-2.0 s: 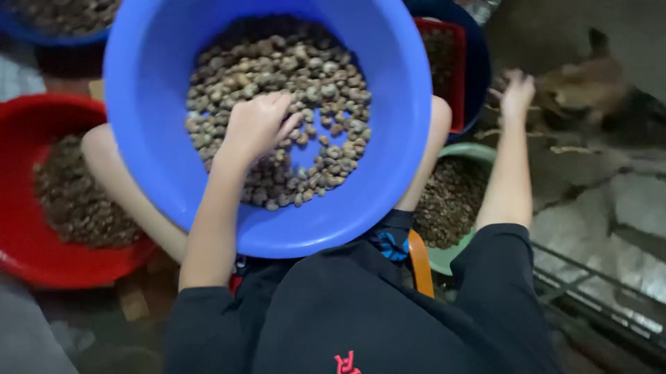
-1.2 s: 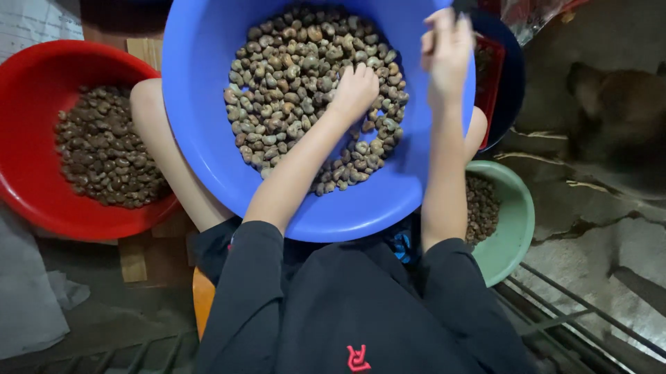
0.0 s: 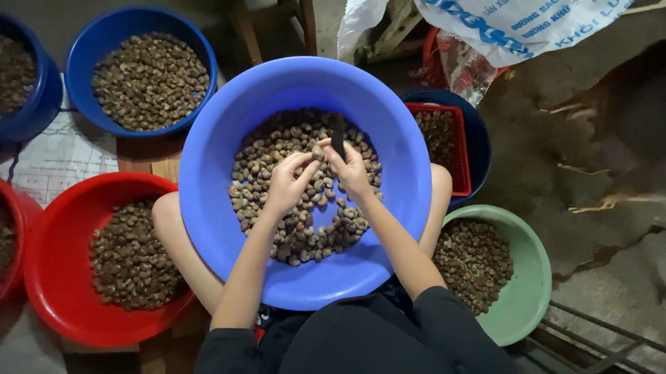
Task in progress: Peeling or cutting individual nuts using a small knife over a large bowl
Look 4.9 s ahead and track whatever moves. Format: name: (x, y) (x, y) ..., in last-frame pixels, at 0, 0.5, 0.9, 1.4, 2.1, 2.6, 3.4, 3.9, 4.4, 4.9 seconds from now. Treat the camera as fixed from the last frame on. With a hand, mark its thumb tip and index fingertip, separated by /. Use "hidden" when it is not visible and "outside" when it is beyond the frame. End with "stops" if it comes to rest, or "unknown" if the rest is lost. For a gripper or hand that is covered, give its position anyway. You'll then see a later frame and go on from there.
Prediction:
small dark-bladed knife: (338, 139) (339, 141) (333, 144) (322, 145) (324, 157) (330, 155) (331, 139) (325, 161) (331, 155) (326, 148)
grey-brown nut: (317, 152) (320, 153) (315, 154) (301, 147) (296, 148) (306, 154) (314, 159) (305, 154) (317, 166) (307, 155)
left hand: (317, 163)/(319, 155) (324, 167)/(317, 151) (317, 164)/(319, 152) (301, 155)/(305, 157) (301, 156)/(305, 157) (308, 162)/(304, 156) (316, 168)/(313, 155) (305, 162)/(302, 151) (319, 180)/(314, 168) (307, 163)/(306, 156)
right hand: (327, 149)/(323, 144) (320, 150)/(322, 150) (314, 156)/(318, 154) (328, 154)/(321, 149) (333, 162)/(324, 153) (331, 155)/(326, 148) (320, 156)/(317, 152) (331, 164)/(326, 157) (327, 163)/(322, 157) (327, 155)/(320, 156)

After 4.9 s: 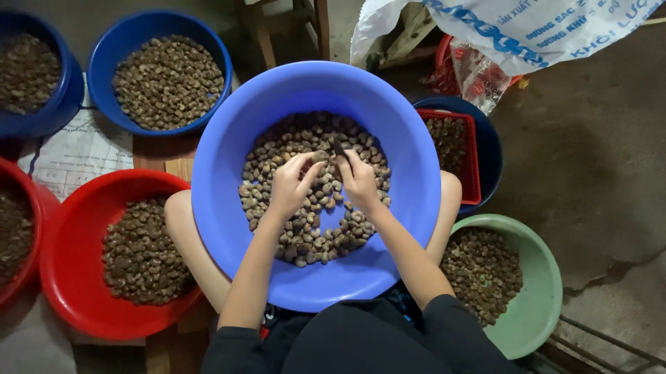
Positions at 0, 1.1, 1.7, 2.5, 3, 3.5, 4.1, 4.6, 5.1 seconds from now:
small dark-bladed knife: (339, 150) (471, 145) (352, 156) (359, 150) (348, 157) (356, 165) (351, 156) (342, 164) (342, 155)
grey-brown nut: hidden hidden (330, 156) (335, 161) (324, 156) (329, 163) (334, 163) (313, 155) (328, 169)
left hand: (320, 164)/(319, 157) (291, 178)/(286, 172) (330, 160)/(328, 148) (331, 167)/(335, 162) (323, 163)/(325, 160) (326, 171)/(327, 162) (332, 175)/(335, 163) (309, 161)/(310, 151) (327, 177)/(327, 165)
right hand: (340, 157)/(333, 157) (451, 128)/(477, 133) (337, 163)/(341, 155) (340, 163)/(342, 156) (350, 164)/(352, 159) (355, 166)/(356, 162) (334, 168)/(335, 165) (341, 166)/(339, 157) (341, 161)/(342, 168)

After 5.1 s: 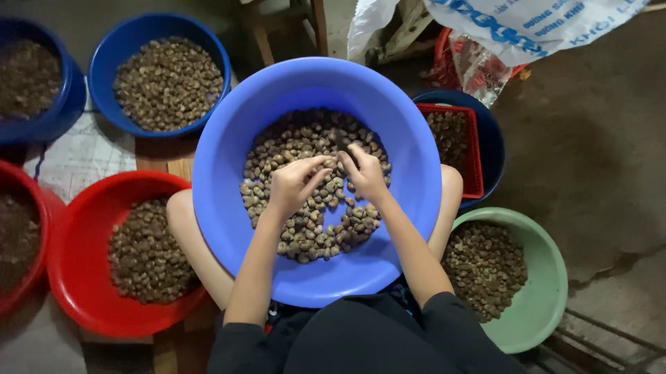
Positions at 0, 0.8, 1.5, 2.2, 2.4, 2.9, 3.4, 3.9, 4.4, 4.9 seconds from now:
small dark-bladed knife: (343, 148) (335, 154) (391, 137) (387, 138) (344, 152) (351, 144) (336, 155) (356, 139) (353, 149) (339, 157)
grey-brown nut: hidden hidden hidden hidden (326, 158) (333, 156) (314, 150) (339, 162) (336, 158) (318, 148)
left hand: (329, 169)/(329, 157) (321, 162)/(326, 160) (335, 174)/(326, 155) (337, 185)/(336, 178) (324, 156)/(320, 153) (332, 164)/(331, 153) (317, 156)/(313, 145) (336, 171)/(329, 158) (330, 161)/(339, 163) (320, 158)/(321, 151)
right hand: (343, 154)/(344, 160) (335, 160)/(330, 155) (364, 142)/(369, 142) (368, 140)/(373, 139) (324, 166)/(330, 153) (339, 156)/(337, 153) (338, 164)/(337, 157) (346, 153)/(340, 152) (340, 157)/(336, 150) (337, 159)/(335, 152)

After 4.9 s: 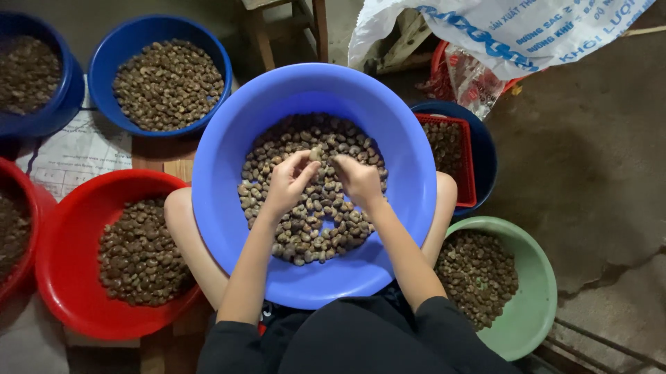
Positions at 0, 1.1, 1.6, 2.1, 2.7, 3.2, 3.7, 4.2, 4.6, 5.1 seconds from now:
small dark-bladed knife: (335, 163) (353, 154) (339, 162) (359, 148) (398, 112) (341, 133) (337, 135) (324, 146) (343, 152) (338, 143)
grey-brown nut: (315, 154) (333, 160) (326, 161) (344, 151) hidden hidden hidden hidden hidden hidden
grey-brown nut: hidden hidden hidden hidden hidden hidden (324, 145) (312, 142) (311, 143) (322, 160)
left hand: (318, 164)/(319, 157) (333, 168)/(334, 159) (323, 166)/(326, 161) (341, 171)/(337, 152) (293, 166)/(281, 154) (319, 162)/(314, 151) (321, 153)/(324, 148) (309, 150)/(317, 149) (309, 151)/(314, 147) (326, 170)/(320, 158)
right hand: (334, 166)/(331, 159) (338, 159)/(339, 164) (339, 163)/(341, 165) (347, 155)/(352, 155) (383, 105)/(390, 102) (333, 143)/(338, 142) (329, 147)/(331, 160) (330, 154)/(330, 155) (341, 150)/(345, 156) (324, 156)/(328, 159)

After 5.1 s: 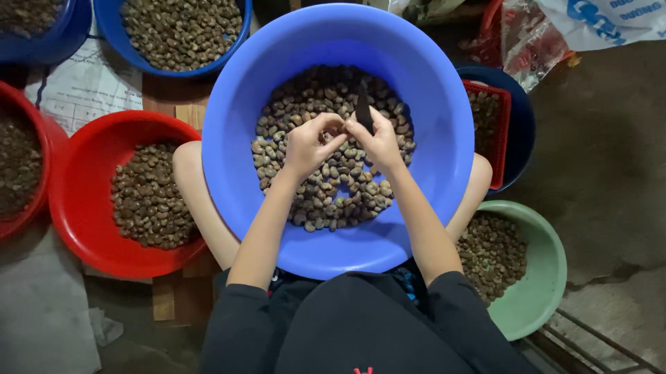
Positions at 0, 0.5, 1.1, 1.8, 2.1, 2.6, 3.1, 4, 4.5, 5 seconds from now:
small dark-bladed knife: (364, 108) (365, 113) (362, 100) (366, 105) (532, 100) (391, 108) (372, 124) (378, 106) (359, 121) (360, 122)
grey-brown nut: (344, 126) (330, 110) (340, 117) (351, 118) hidden hidden hidden hidden hidden hidden
grey-brown nut: hidden hidden hidden hidden hidden (356, 120) (334, 110) (356, 125) (342, 117) (342, 133)
left hand: (348, 137)/(343, 123) (332, 117)/(330, 106) (340, 124)/(344, 116) (350, 131)/(351, 125) (345, 145)/(353, 135) (355, 128)/(357, 118) (337, 117)/(335, 106) (348, 131)/(360, 135) (335, 124)/(345, 122) (343, 147)/(343, 138)
right hand: (347, 121)/(351, 125) (367, 118)/(367, 115) (345, 118)/(349, 121) (348, 116)/(349, 113) (507, 81)/(544, 87) (385, 111)/(385, 109) (369, 122)/(368, 121) (361, 121)/(355, 120) (360, 129)/(357, 125) (349, 127)/(349, 130)

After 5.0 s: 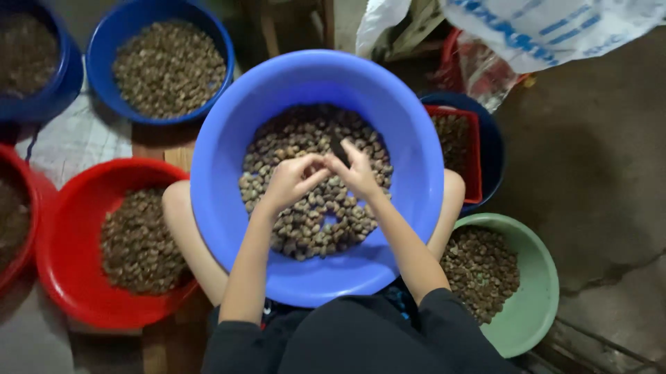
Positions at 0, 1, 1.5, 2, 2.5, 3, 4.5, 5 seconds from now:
small dark-bladed knife: (339, 150) (334, 154) (343, 140) (442, 118) (349, 133) (349, 138) (328, 152) (348, 136)
grey-brown nut: hidden hidden hidden hidden (330, 147) (330, 145) (319, 148) (330, 160)
left hand: (325, 174)/(325, 166) (319, 162)/(318, 166) (336, 173)/(327, 167) (301, 163)/(297, 150) (328, 162)/(327, 140) (324, 153)/(328, 146) (321, 157)/(320, 150) (335, 169)/(328, 155)
right hand: (330, 155)/(330, 158) (336, 156)/(339, 157) (331, 156)/(333, 152) (425, 113)/(429, 105) (334, 151)/(336, 142) (340, 149)/(337, 147) (341, 158)/(339, 154) (337, 150)/(335, 156)

